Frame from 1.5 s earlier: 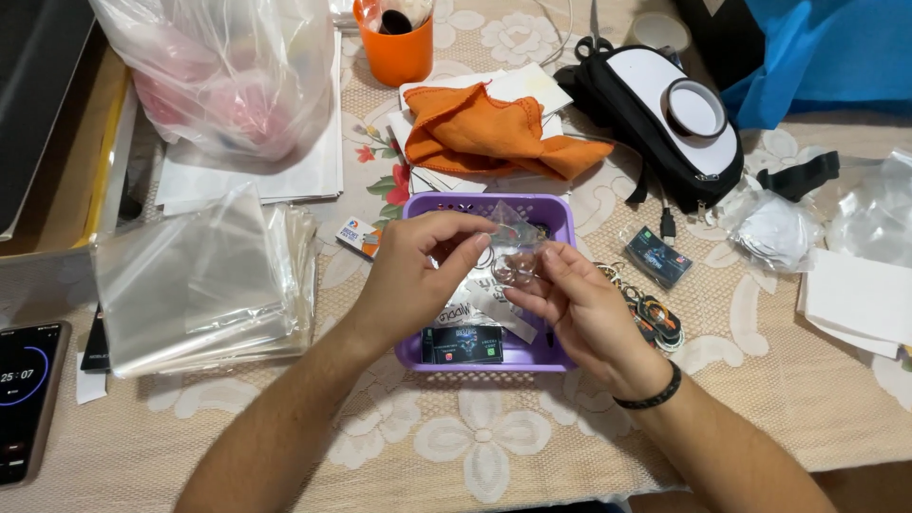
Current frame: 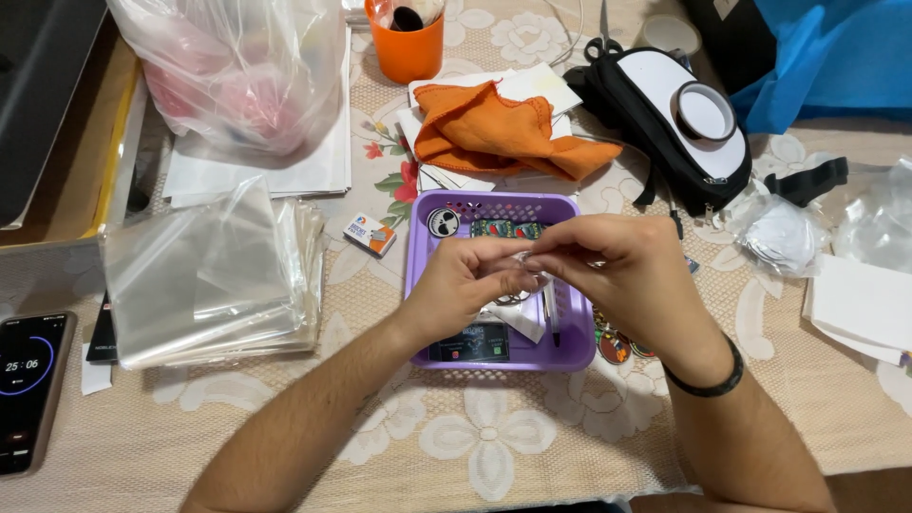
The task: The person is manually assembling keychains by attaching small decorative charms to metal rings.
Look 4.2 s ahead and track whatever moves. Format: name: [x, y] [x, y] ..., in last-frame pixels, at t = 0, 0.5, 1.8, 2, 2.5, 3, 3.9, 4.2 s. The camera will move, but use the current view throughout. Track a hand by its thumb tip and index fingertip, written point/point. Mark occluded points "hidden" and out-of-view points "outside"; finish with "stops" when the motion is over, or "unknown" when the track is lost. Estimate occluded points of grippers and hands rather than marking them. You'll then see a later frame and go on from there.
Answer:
small clear bag of key rings: [514, 278] [508, 286] [597, 223] [598, 218] [605, 206] stops
round black and white skull charm: [443, 222] [443, 222] hidden hidden hidden hidden [483, 255] [481, 247]
metal key ring: hidden hidden [607, 205] [613, 197] hidden hidden [502, 251] [500, 253]
left hand: [539, 283]/[545, 244] [530, 266]/[538, 253] [489, 224]/[491, 202] [484, 216]/[484, 196] [477, 215]/[480, 208] [447, 221]/[452, 226] [497, 256]/[492, 250] [484, 247]/[500, 244]
right hand: [536, 256]/[535, 245] [531, 266]/[544, 254] [619, 204]/[619, 209] [623, 201]/[623, 204] [625, 190]/[626, 185] [548, 259]/[545, 245] [504, 246]/[506, 239] [503, 248]/[504, 240]

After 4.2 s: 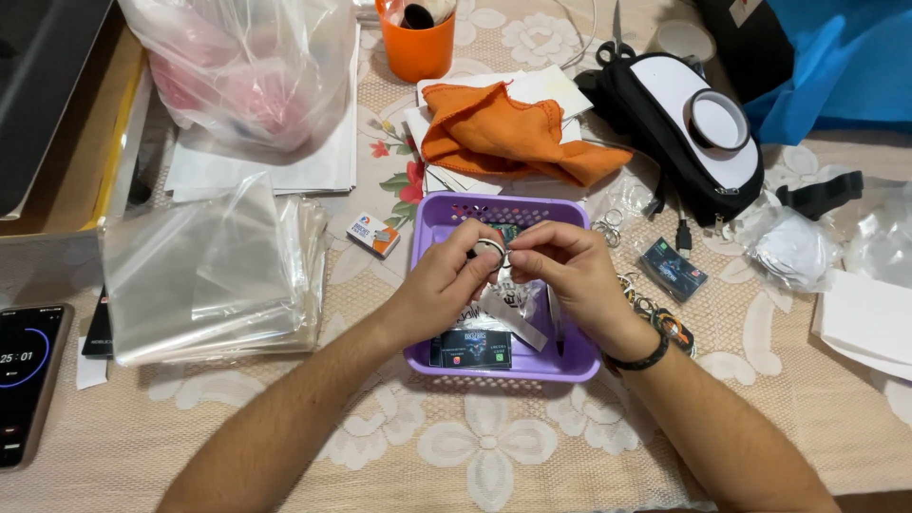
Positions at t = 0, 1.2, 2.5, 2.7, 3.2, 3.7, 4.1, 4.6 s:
round black and white skull charm: [489, 252] [496, 265] [494, 303] [495, 306] [487, 265] [506, 292] [489, 273] [496, 282]
metal key ring: [507, 258] [511, 260] [500, 293] [500, 293] [507, 274] stops
left hand: [492, 252]/[509, 249] [503, 265]/[511, 265] [498, 315]/[478, 319] [501, 319]/[484, 317] [499, 270]/[499, 264] [507, 285]/[519, 289] [504, 275]/[507, 270] [507, 285]/[505, 282]
right hand: [511, 253]/[512, 244] [515, 257]/[514, 252] [500, 300]/[503, 298] [505, 286]/[503, 287] [514, 265]/[506, 262] [515, 275]/[507, 277] [515, 258]/[507, 258] [521, 265]/[511, 264]

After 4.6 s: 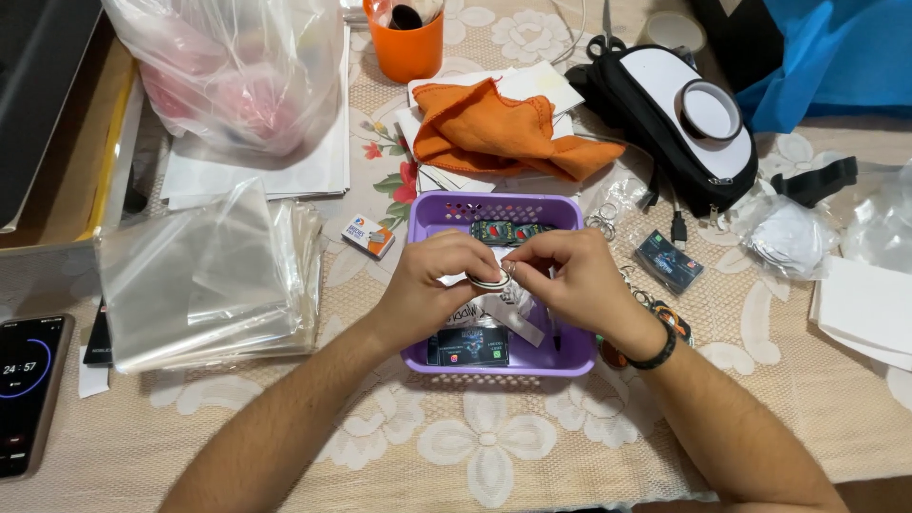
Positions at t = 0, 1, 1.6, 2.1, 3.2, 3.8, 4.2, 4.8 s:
small clear bag of key rings: [613, 204] [613, 204] [612, 206] [603, 202] [490, 256] [493, 250] [559, 214] [611, 196]
round black and white skull charm: [490, 281] [628, 309] [637, 316] stops
metal key ring: [506, 271] [636, 284] [630, 295] [630, 295] hidden hidden hidden hidden
metal key ring: hidden hidden hidden hidden hidden hidden [623, 186] [649, 157]
left hand: [502, 284]/[499, 280] [498, 269]/[500, 253] [498, 280]/[508, 273] [499, 283]/[506, 275] [494, 280]/[490, 230] [489, 276]/[490, 237] [501, 275]/[495, 226] [495, 267]/[498, 234]
right hand: [516, 263]/[506, 262] [639, 287]/[627, 291] [630, 202]/[639, 174] [627, 190]/[628, 171] [497, 275]/[491, 258] [529, 257]/[531, 248] [613, 200]/[623, 189] [644, 161]/[658, 163]

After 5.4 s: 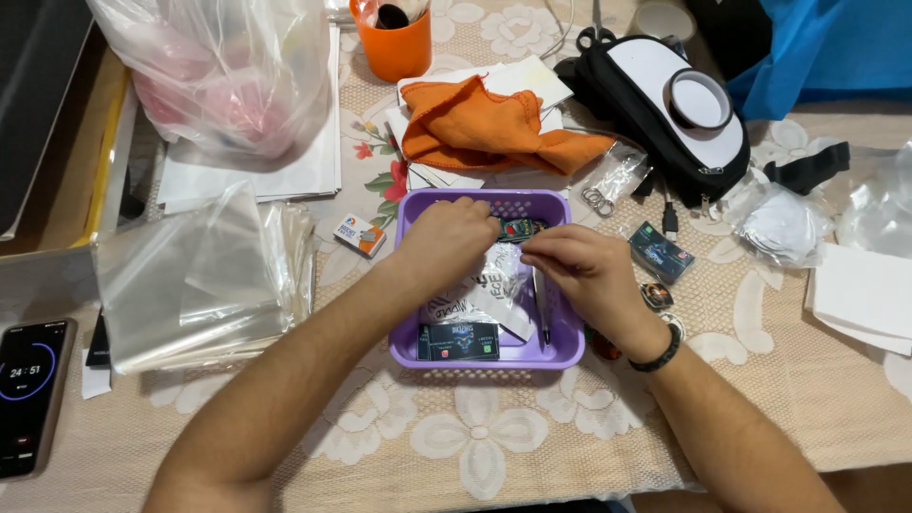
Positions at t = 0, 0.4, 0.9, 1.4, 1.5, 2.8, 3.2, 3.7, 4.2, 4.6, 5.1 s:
green and red printed charm: hidden [513, 231] [504, 224] [499, 246] [503, 244] [516, 264] [517, 265] [516, 265] [512, 278] [513, 284] [535, 298]
metal key ring: [573, 206] [534, 244] [537, 241] [525, 253] [526, 254] [531, 253] [532, 255] [531, 257] [529, 275] [526, 281] [536, 290]
left hand: [476, 236]/[486, 233] [490, 237]/[493, 240] [494, 224]/[512, 198] [501, 248]/[501, 231] [501, 249]/[495, 235] [520, 266]/[525, 258] [521, 265]/[527, 261] [521, 267]/[526, 258] [523, 288]/[513, 275] [516, 292]/[505, 285] [521, 314]/[519, 311]
right hand: [523, 256]/[519, 245] [538, 249]/[539, 235] [540, 244]/[543, 234] [532, 256]/[534, 242] [530, 256]/[532, 244] [536, 256]/[536, 247] [538, 259]/[535, 253] [538, 259]/[535, 252] [534, 268]/[533, 264] [532, 272]/[530, 268] [538, 276]/[534, 274]

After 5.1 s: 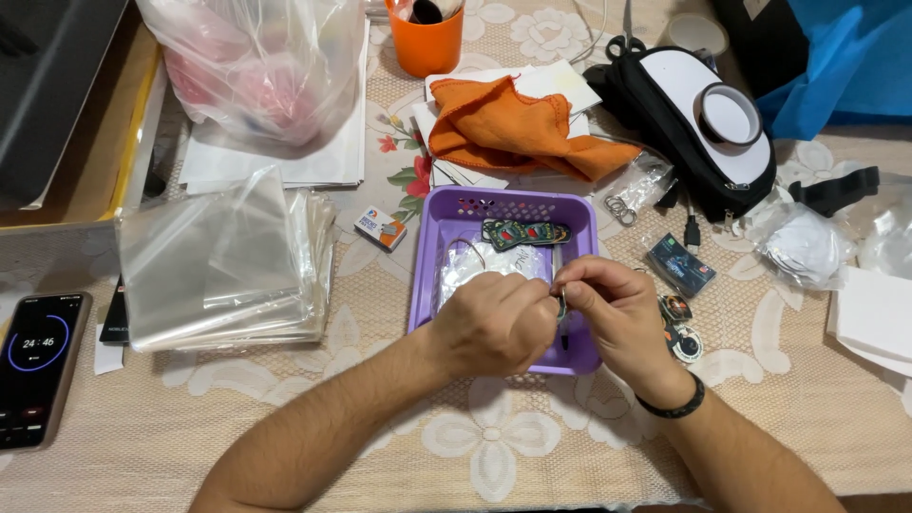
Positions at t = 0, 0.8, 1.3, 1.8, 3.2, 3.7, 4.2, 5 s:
small clear bag of key rings: [634, 190] [634, 190] [634, 190] [634, 190] [628, 203] [629, 207] [616, 197] [517, 217]
green and red printed charm: [559, 304] [546, 283] [539, 277] [581, 281] [631, 306] stops
metal key ring: [561, 295] [560, 276] [579, 268] [597, 261] hidden hidden hidden hidden
left hand: [548, 318]/[545, 316] [558, 285]/[565, 280] [554, 287]/[554, 276] [567, 302]/[568, 275] [525, 253]/[532, 242] [527, 256]/[534, 250] [535, 261]/[527, 214] [509, 228]/[501, 200]
right hand: [562, 281]/[558, 279] [561, 268]/[551, 255] [559, 274]/[548, 272] [601, 257]/[593, 261] [641, 188]/[670, 181] [660, 196]/[688, 200] [623, 169]/[635, 139] [555, 221]/[568, 203]

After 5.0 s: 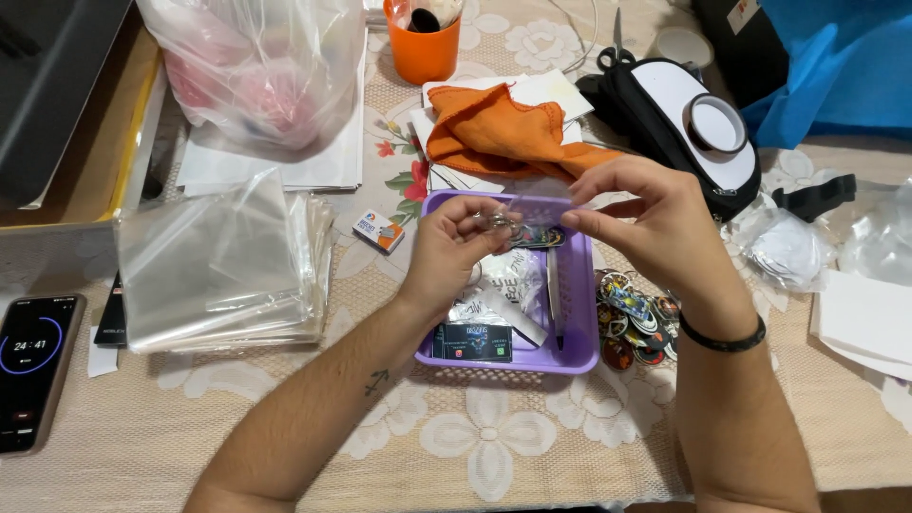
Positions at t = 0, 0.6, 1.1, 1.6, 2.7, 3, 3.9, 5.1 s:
small clear bag of key rings: [520, 219] [526, 263] [524, 273] [525, 277] [558, 219] [548, 224] [562, 216] [624, 232]
metal key ring: hidden hidden hidden hidden [528, 237] [516, 247] [603, 210] [628, 202]
left hand: [512, 230]/[504, 203] [540, 254]/[533, 217] [532, 247]/[528, 244] [538, 254]/[526, 251] [531, 242]/[530, 222] [533, 249]/[533, 229] [519, 240]/[521, 226] [510, 232]/[515, 219]
right hand: [558, 223]/[570, 206] [559, 233]/[559, 230] [558, 254]/[573, 245] [550, 283]/[556, 260] [535, 246]/[539, 223] [522, 257]/[525, 232] [601, 225]/[609, 224] [626, 209]/[639, 209]

